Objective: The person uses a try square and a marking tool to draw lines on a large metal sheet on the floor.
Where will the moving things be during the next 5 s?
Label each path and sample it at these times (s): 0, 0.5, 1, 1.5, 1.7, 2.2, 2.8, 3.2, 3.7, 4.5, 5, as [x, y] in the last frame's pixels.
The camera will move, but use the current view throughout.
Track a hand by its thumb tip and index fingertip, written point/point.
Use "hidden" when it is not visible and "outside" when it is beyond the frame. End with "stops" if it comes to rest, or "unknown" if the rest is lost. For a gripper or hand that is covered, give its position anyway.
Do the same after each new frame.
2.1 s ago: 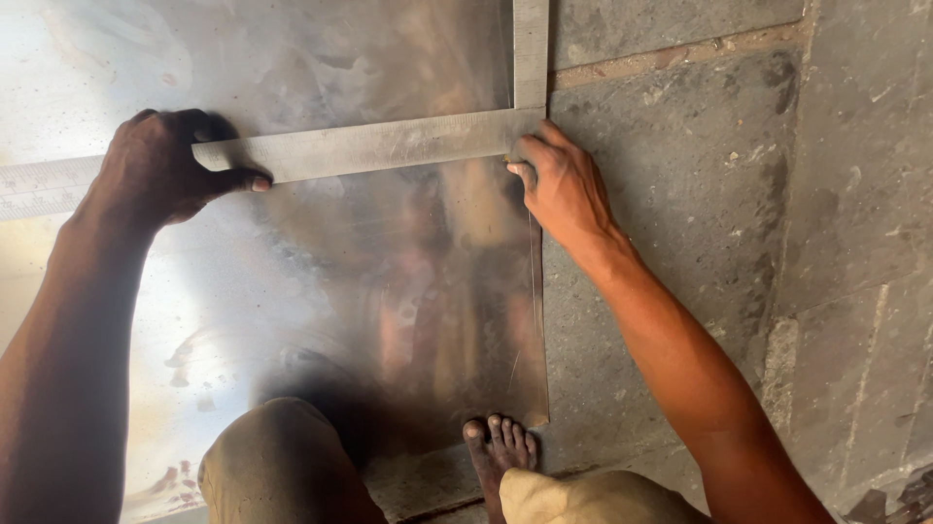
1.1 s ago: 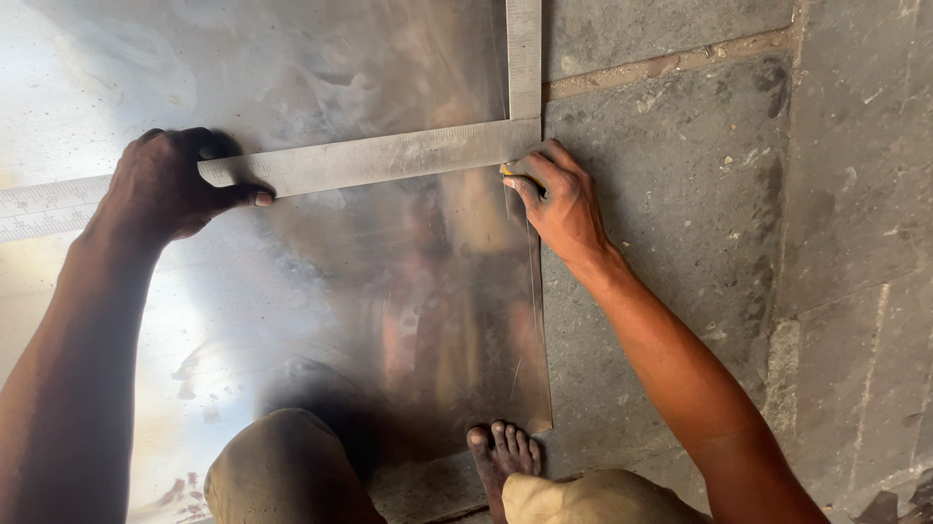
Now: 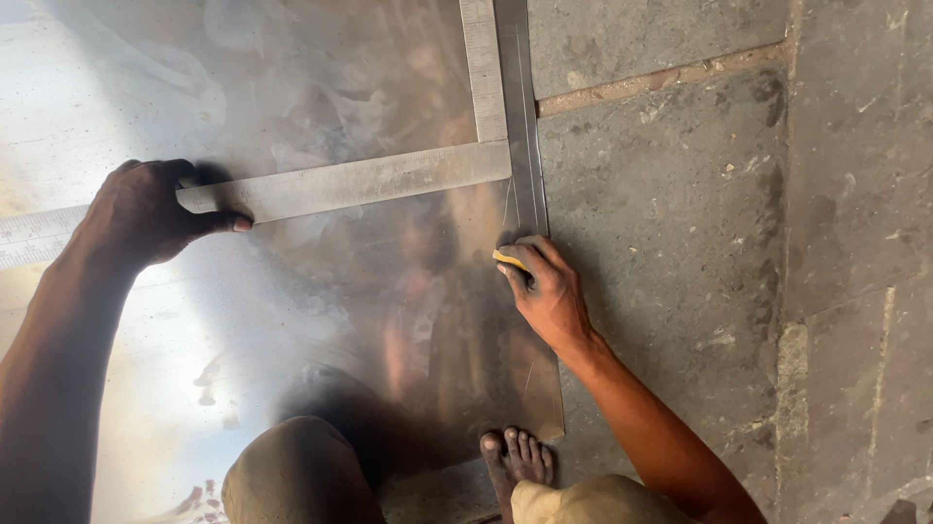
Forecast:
steel L-shaped try square: [309, 191] [325, 188] [326, 190] [329, 190] [332, 189] [333, 189] [341, 187] [333, 189] [327, 192] [343, 190] [340, 195]
small yellow marking tool: [509, 259] [431, 222] [385, 209] [381, 211] [393, 261] [382, 209] [396, 252] [366, 213] [361, 211] [365, 233] [351, 225]
left hand: [246, 230]/[229, 190] [263, 228]/[232, 195] [269, 230]/[233, 186] stops
right hand: [503, 268]/[505, 250] [429, 230]/[425, 213] [386, 221]/[384, 206] [391, 215]/[393, 208] [394, 252]/[396, 247] [386, 218]/[387, 207] [390, 256]/[391, 247] [365, 225]/[369, 209] [367, 218]/[371, 209] [369, 242]/[369, 234] [357, 232]/[358, 217]

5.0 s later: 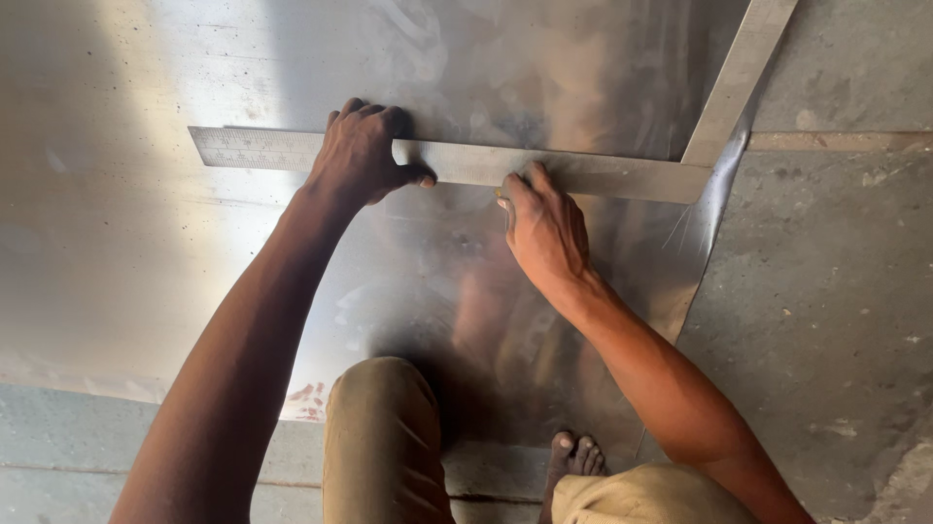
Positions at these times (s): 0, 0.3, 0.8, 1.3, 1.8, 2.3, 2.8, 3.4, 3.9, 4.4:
steel L-shaped try square: [496, 166] [501, 166] [510, 120] [647, 181] [628, 186] [637, 174] [634, 192] [643, 185] [642, 189] [640, 193]
small yellow marking tool: [501, 199] [493, 254] [660, 311] [635, 389] [607, 385] [596, 390] [597, 395] stops
left hand: [428, 186]/[406, 141] [421, 182]/[403, 139] [443, 171]/[395, 136] [631, 266]/[596, 204] [634, 222]/[602, 157] [637, 238]/[627, 171] [639, 235]/[626, 165] [649, 223]/[637, 150] stops
right hand: [505, 207]/[510, 194] [496, 260]/[494, 249] [662, 312]/[663, 301] [604, 383]/[633, 376] [565, 394]/[608, 372] [554, 398]/[599, 380] [556, 397]/[599, 382] [560, 399]/[603, 381] stops

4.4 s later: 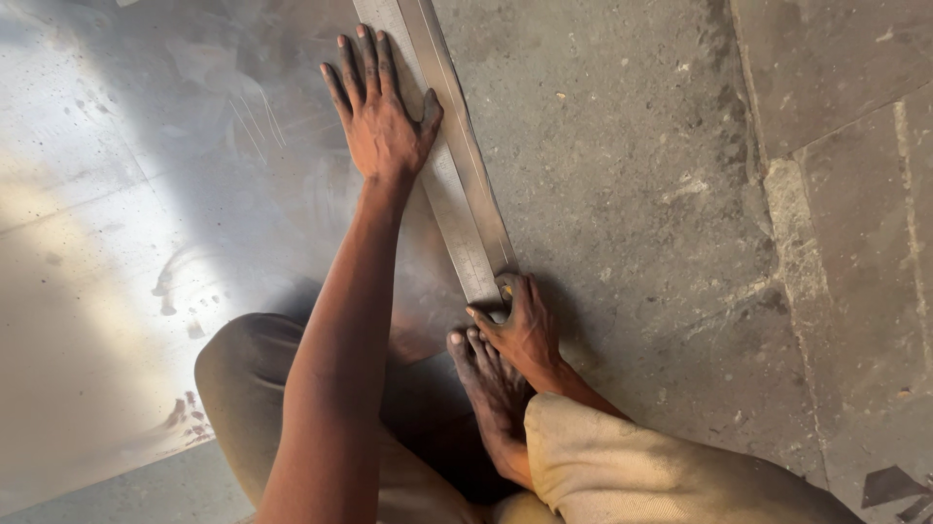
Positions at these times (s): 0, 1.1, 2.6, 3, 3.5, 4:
steel L-shaped try square: [405, 73] [415, 86] [421, 81] [419, 67] [365, 86] [292, 143]
small yellow marking tool: [506, 291] hidden hidden hidden [577, 289] [542, 271]
left hand: [435, 95]/[376, 34] [430, 94]/[389, 34] [423, 83]/[390, 30] [427, 79]/[392, 29] [398, 104]/[345, 48] [394, 265]/[338, 259]
right hand: [474, 312]/[503, 280] [414, 73]/[399, 23] [540, 348]/[522, 318] [501, 258]/[481, 226] [565, 289]/[565, 274] [510, 267]/[527, 263]

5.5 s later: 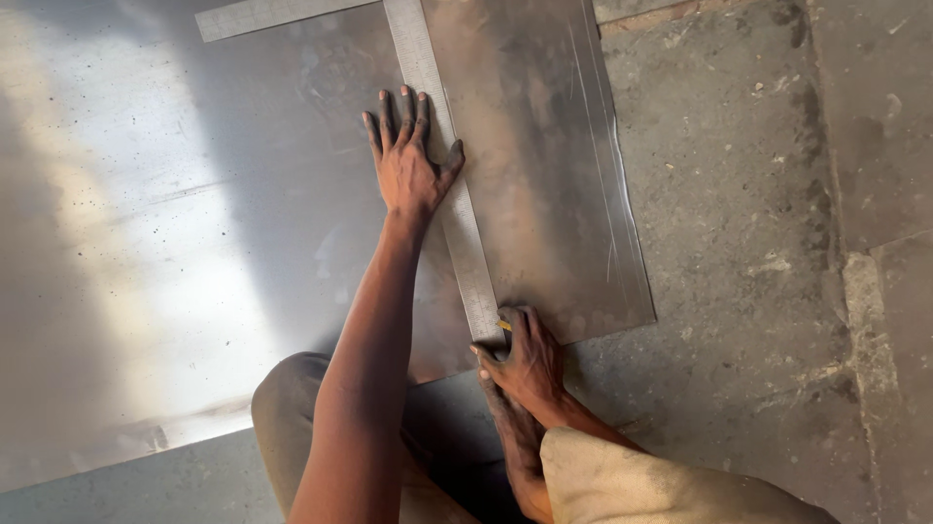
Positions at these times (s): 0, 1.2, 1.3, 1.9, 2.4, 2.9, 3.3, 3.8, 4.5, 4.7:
steel L-shaped try square: [436, 114] [441, 127] [442, 126] [443, 133] [445, 127] [443, 121] [444, 127] [433, 145] stops
small yellow marking tool: [504, 325] [503, 328] [504, 326] [488, 98] [484, 202] [486, 218] [525, 339] [494, 324] stops
right hand: [469, 350]/[501, 307] [474, 351]/[507, 307] [476, 350]/[505, 310] [484, 103]/[491, 66] [475, 211]/[474, 168] [493, 236]/[485, 204] [535, 341]/[524, 315] [458, 358]/[495, 308] [456, 360]/[492, 314] [457, 360]/[492, 315]

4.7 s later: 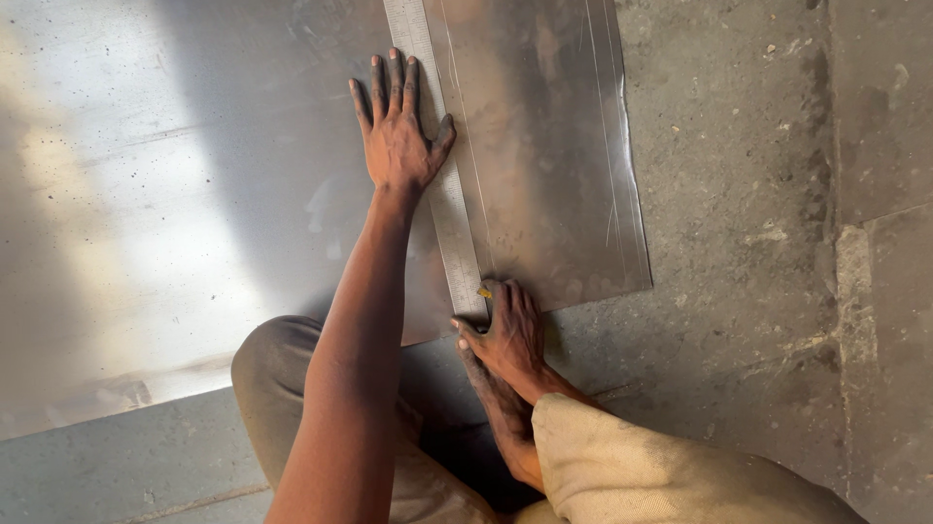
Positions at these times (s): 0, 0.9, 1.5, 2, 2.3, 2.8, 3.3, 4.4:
small yellow marking tool: [483, 293] [485, 294] [484, 75] [475, 195] [505, 287] [484, 299] [464, 311] [473, 314]
right hand: [450, 323]/[486, 279] [452, 324]/[488, 279] [484, 88]/[491, 65] [471, 205]/[465, 174] [518, 300]/[504, 268] [521, 347]/[505, 315] [459, 329]/[440, 288] [467, 328]/[447, 287]

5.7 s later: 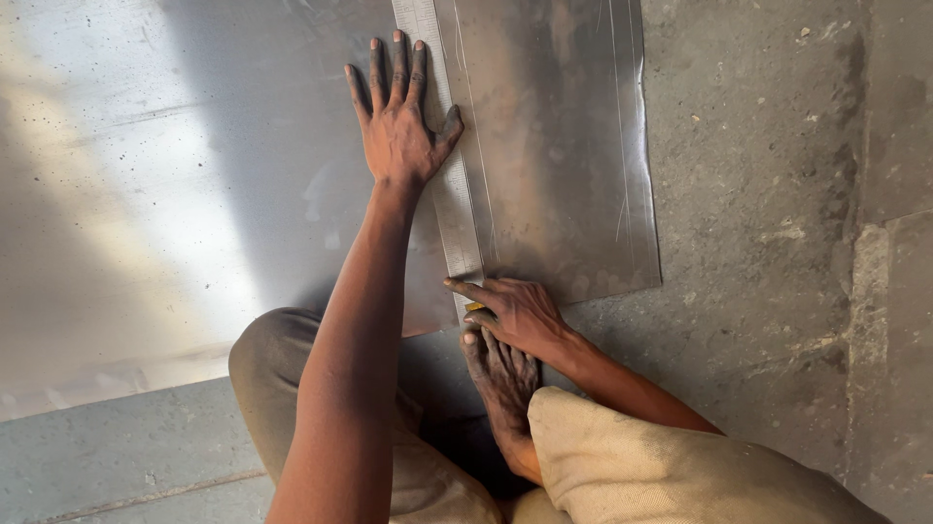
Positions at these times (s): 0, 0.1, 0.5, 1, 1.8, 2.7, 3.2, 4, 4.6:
small yellow marking tool: [474, 306] [474, 306] [497, 224] outside [477, 168] [458, 310] stops
right hand: [469, 321]/[448, 277] [469, 320]/[449, 277] [497, 225]/[482, 208] outside [489, 194]/[473, 150] [457, 320]/[434, 282] [456, 320]/[441, 285] stops

